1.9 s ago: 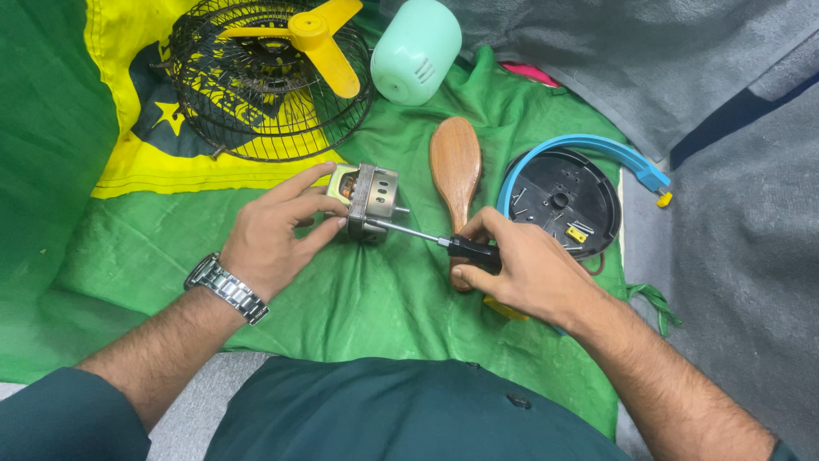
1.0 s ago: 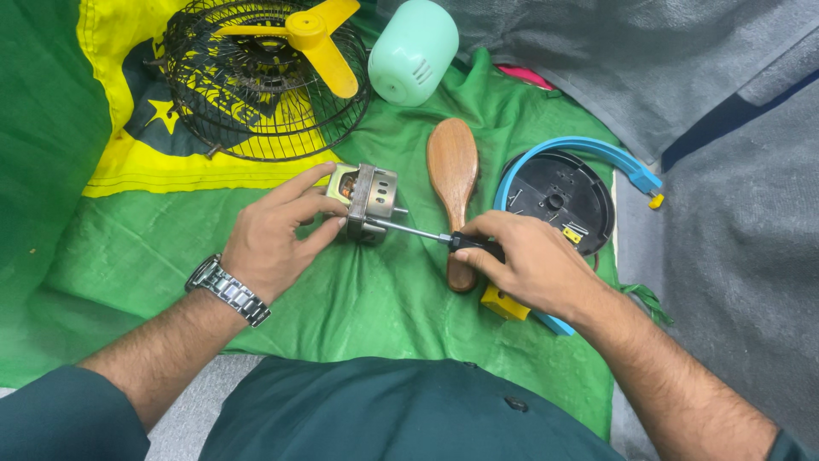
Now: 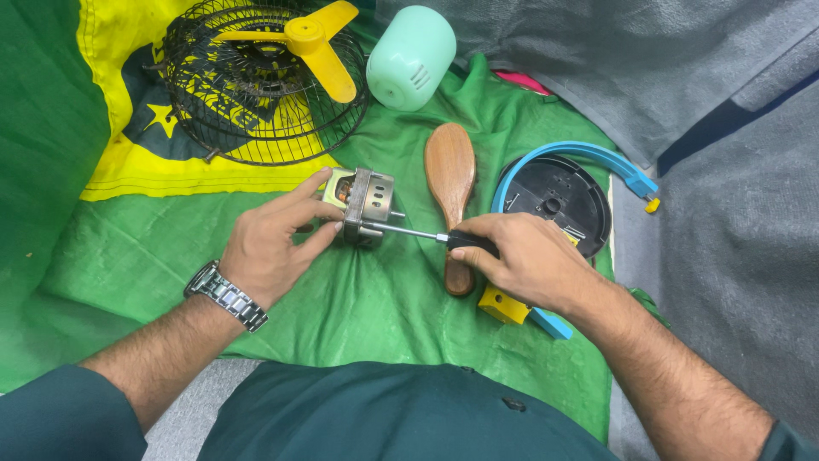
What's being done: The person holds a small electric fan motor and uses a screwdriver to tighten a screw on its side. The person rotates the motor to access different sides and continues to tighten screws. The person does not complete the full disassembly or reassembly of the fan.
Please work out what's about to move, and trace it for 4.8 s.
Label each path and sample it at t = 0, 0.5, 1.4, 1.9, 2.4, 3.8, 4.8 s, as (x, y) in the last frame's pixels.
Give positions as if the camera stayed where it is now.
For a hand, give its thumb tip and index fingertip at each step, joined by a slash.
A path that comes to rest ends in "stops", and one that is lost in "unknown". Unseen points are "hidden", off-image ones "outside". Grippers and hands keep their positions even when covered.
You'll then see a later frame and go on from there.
right hand: (454, 255)/(458, 235) (452, 265)/(458, 240) (452, 259)/(460, 242) (447, 256)/(453, 250) (453, 274)/(458, 250) (455, 257)/(463, 237) (462, 265)/(465, 240)

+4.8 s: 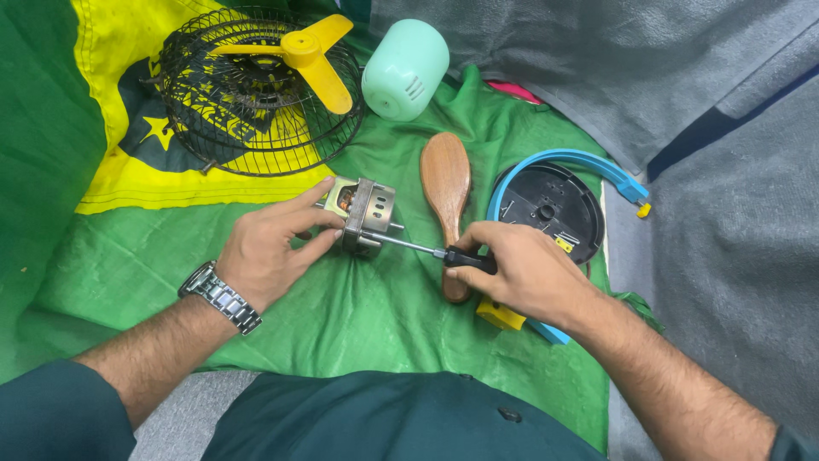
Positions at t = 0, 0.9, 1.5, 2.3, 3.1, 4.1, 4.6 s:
small metal fan motor: (361, 215) (359, 213) (360, 212) (361, 211) (376, 246) (380, 214) (385, 226)
black-handled screwdriver: (445, 255) (443, 259) (444, 263) (408, 208) (431, 210) (431, 205) (456, 231)
left hand: (332, 236)/(335, 220) (332, 237)/(334, 220) (333, 235)/(332, 220) (354, 246)/(331, 170) (352, 209)/(350, 203) (354, 226)/(341, 182) (343, 252)/(422, 215)
right hand: (458, 272)/(461, 248) (451, 280)/(461, 261) (450, 286)/(449, 251) (396, 236)/(397, 221) (416, 234)/(414, 237) (420, 227)/(414, 218) (441, 256)/(434, 246)

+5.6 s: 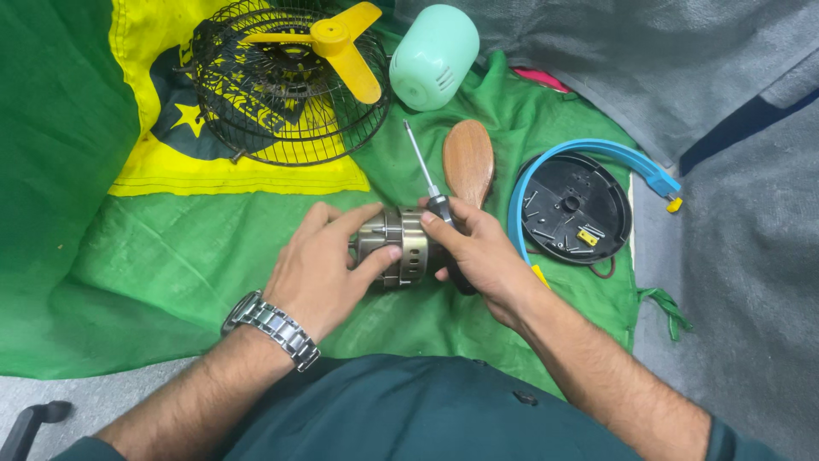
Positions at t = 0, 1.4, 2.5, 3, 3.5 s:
black-handled screwdriver: (436, 199) (493, 262) (491, 263) (500, 256) (499, 259)
left hand: (391, 258)/(375, 211) (380, 237)/(379, 226) (377, 241)/(375, 233) stops
right hand: (423, 219)/(414, 208) (504, 283)/(500, 252) (510, 286)/(513, 256) (514, 278)/(519, 250) (509, 278)/(518, 252)

